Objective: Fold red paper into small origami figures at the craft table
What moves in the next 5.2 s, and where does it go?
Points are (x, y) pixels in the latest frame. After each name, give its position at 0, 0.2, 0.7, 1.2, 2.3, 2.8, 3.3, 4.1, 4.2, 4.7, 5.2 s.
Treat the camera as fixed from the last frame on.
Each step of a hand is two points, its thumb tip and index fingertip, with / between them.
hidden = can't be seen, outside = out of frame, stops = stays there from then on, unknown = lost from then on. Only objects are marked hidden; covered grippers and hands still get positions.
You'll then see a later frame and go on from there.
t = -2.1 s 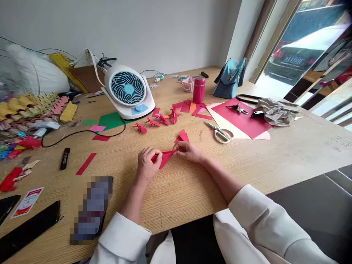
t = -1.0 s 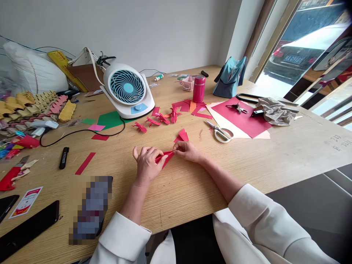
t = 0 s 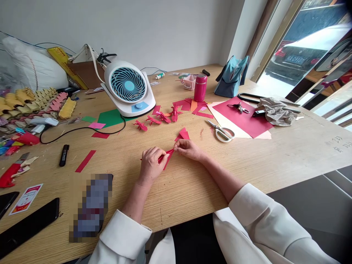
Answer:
red folded paper triangle: (168, 156) (168, 156) (168, 154) (172, 156) (173, 156) (171, 157) (171, 158) (170, 161) (170, 161) (170, 161) (172, 163)
right hand: (172, 150)/(176, 150) (173, 150)/(176, 151) (174, 151)/(177, 153) (178, 156)/(180, 159) (181, 154)/(179, 158) (178, 155)/(177, 157) (180, 155)/(178, 157) (176, 156)/(177, 157) stops

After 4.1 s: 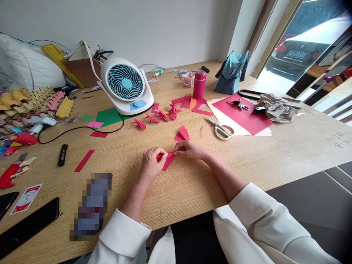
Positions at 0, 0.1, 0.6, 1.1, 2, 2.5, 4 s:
red folded paper triangle: (169, 159) (169, 159) (169, 160) (171, 161) (173, 163) stops
left hand: (166, 154)/(165, 157) (166, 154)/(165, 157) (167, 154)/(165, 157) (168, 155)/(168, 155) (169, 156)/(168, 160) (169, 156)/(168, 160) (168, 161)/(168, 157)

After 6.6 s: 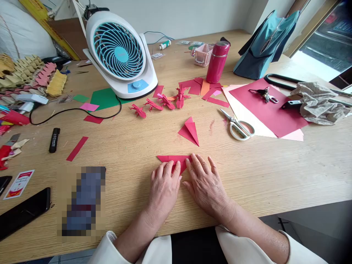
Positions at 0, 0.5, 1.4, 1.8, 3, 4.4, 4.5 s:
red folded paper triangle: (179, 162) (177, 160) (176, 164) (178, 164) (174, 137) (179, 138) (179, 140)
left hand: (179, 175)/(180, 164) (179, 175)/(181, 162) (170, 179)/(171, 168) (169, 163)/(168, 157) (172, 138)/(170, 138) (174, 139)/(172, 147) (175, 140)/(173, 147)
right hand: (185, 181)/(187, 161) (185, 180)/(183, 162) (190, 173)/(194, 155) (191, 171)/(193, 156) (180, 139)/(180, 144) (181, 142)/(183, 138) (183, 140)/(186, 138)

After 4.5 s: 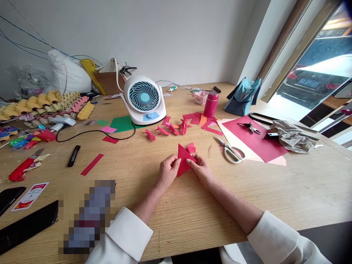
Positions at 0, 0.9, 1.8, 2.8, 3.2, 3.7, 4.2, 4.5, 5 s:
red folded paper triangle: (184, 159) (185, 166) (185, 166) (184, 165) (184, 162) (187, 159) (187, 158) stops
right hand: (187, 159)/(189, 158) (185, 161)/(192, 166) (184, 162)/(193, 167) (186, 160)/(192, 167) (181, 166)/(186, 168) (183, 163)/(188, 167) (185, 162)/(187, 166) (184, 162)/(186, 165) (187, 160)/(188, 163)

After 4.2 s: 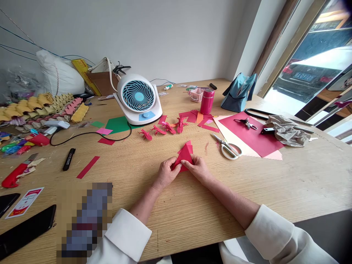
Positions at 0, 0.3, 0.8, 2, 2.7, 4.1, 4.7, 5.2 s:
right hand: (181, 160)/(184, 164) (181, 161)/(183, 164) (183, 158)/(185, 161) (191, 152)/(194, 156) (192, 151)/(197, 158) (183, 159)/(183, 161) (182, 161)/(184, 163) (182, 161)/(184, 160)

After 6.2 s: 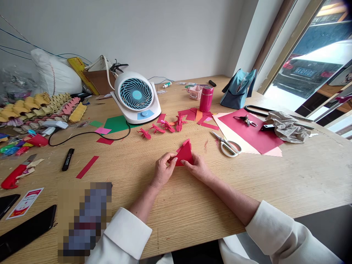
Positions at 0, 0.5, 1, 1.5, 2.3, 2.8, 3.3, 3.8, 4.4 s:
right hand: (181, 160)/(181, 158) (182, 161)/(182, 157) (183, 160)/(183, 155) (187, 150)/(186, 152) (187, 152)/(189, 153) (187, 152)/(189, 156) (180, 162)/(181, 160) (181, 160)/(182, 162) (185, 155)/(187, 164)

